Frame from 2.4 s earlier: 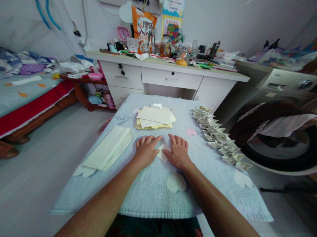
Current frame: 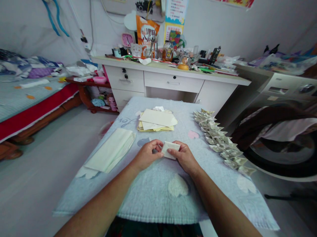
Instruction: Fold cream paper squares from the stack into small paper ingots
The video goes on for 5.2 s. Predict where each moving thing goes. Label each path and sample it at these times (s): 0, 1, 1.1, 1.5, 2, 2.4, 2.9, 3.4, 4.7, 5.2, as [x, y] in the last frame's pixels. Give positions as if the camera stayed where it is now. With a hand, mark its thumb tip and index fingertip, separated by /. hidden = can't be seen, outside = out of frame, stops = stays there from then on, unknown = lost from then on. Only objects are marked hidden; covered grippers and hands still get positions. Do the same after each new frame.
folded cream paper: [170, 150] [166, 149] [166, 150] [163, 152] [164, 150] stops
left hand: [164, 155]/[164, 147] [162, 152]/[163, 150] [161, 153]/[163, 153] [159, 155]/[160, 157] [160, 154]/[158, 156] [160, 151]/[157, 154] [159, 150]/[155, 154] [158, 150]/[158, 150] [164, 151]/[165, 153] [163, 151]/[165, 153]
right hand: [169, 151]/[170, 150] [173, 154]/[170, 152] [173, 155]/[169, 151] [170, 157]/[165, 157] [170, 153]/[170, 154] [170, 151]/[170, 153] [169, 150]/[172, 153] [169, 150]/[172, 153] [170, 151]/[172, 150] [167, 152]/[168, 150]

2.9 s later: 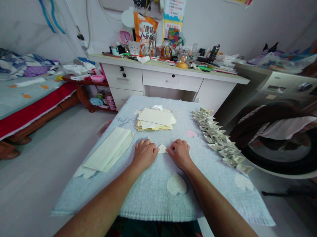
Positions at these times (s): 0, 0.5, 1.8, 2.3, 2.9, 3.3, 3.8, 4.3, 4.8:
left hand: [158, 149]/[154, 153] [157, 149]/[156, 149] [162, 150]/[164, 152] [162, 150]/[164, 152] [155, 150]/[155, 149] stops

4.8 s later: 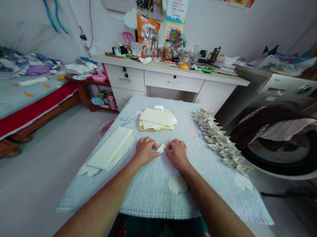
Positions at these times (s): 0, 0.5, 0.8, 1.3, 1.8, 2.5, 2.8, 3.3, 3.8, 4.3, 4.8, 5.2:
left hand: [159, 154]/[157, 149] [159, 154]/[156, 150] [159, 154]/[157, 150] [159, 154]/[157, 150] [160, 152]/[157, 151] [159, 151]/[156, 153] [156, 152]/[156, 149] [157, 152]/[163, 148] stops
right hand: [166, 149]/[168, 149] [166, 149]/[168, 150] [166, 149]/[167, 149] [166, 149]/[168, 149] [166, 149]/[168, 150] [166, 149]/[168, 150] [166, 150]/[167, 150] [161, 151]/[167, 150] [165, 150]/[168, 149] [164, 151]/[169, 148] [169, 150]/[175, 145] [173, 147]/[174, 145]

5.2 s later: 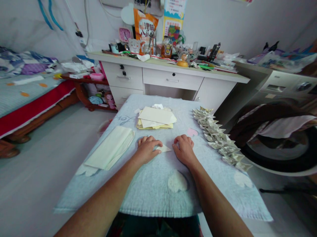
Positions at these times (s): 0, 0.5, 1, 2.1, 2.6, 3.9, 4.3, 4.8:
left hand: [160, 151]/[162, 147] [159, 151]/[162, 146] [154, 152]/[159, 144] [157, 146]/[164, 141] [161, 146]/[163, 139] [166, 149]/[163, 151] [167, 153]/[165, 151] [167, 150]/[164, 150]
right hand: [173, 146]/[173, 144] [164, 149]/[167, 147] [164, 149]/[167, 147] [164, 149]/[167, 140] [169, 149]/[166, 144] [167, 144]/[168, 147] stops

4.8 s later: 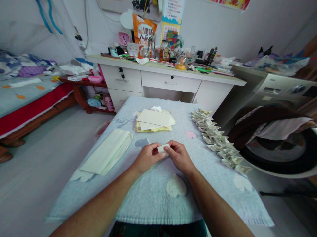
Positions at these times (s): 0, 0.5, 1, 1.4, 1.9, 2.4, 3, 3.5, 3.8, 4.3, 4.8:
folded cream paper: [163, 149] [161, 149] [163, 151] [162, 155] stops
left hand: [165, 153]/[163, 154] [160, 146]/[159, 146] [160, 154]/[162, 149] [159, 156]/[161, 154] [158, 158]/[161, 157] [158, 158]/[161, 156] [160, 157]/[157, 161] [158, 156]/[158, 158] [157, 156]/[158, 158] [156, 154]/[157, 157] [159, 154]/[157, 157]
right hand: [165, 148]/[165, 151] [168, 154]/[166, 147] [168, 154]/[164, 147] [167, 156]/[163, 153] [167, 158]/[162, 156] [167, 157]/[164, 157] [166, 158]/[162, 158] [166, 157]/[163, 157] [164, 156]/[163, 157] [165, 156]/[164, 156] [166, 155]/[165, 156]

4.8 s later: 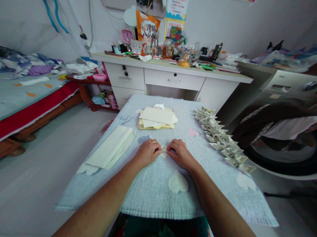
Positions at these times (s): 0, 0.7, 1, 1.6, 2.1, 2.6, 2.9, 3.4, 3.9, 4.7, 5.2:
left hand: [161, 151]/[160, 154] [161, 151]/[158, 153] [160, 150]/[158, 152] [159, 149]/[157, 151] [156, 146]/[156, 148] [163, 149]/[166, 148] [163, 149]/[166, 148] [162, 149]/[166, 148] [162, 150]/[162, 147] [162, 150]/[160, 151] [162, 149]/[160, 150]
right hand: [168, 152]/[168, 153] [168, 151]/[168, 152] [167, 149]/[168, 151] [167, 148]/[170, 151] [167, 148]/[169, 150] [168, 147]/[169, 150] [169, 148]/[170, 150] [172, 147]/[170, 149] [169, 150]/[170, 151] [170, 150]/[169, 152] [165, 147]/[168, 147]

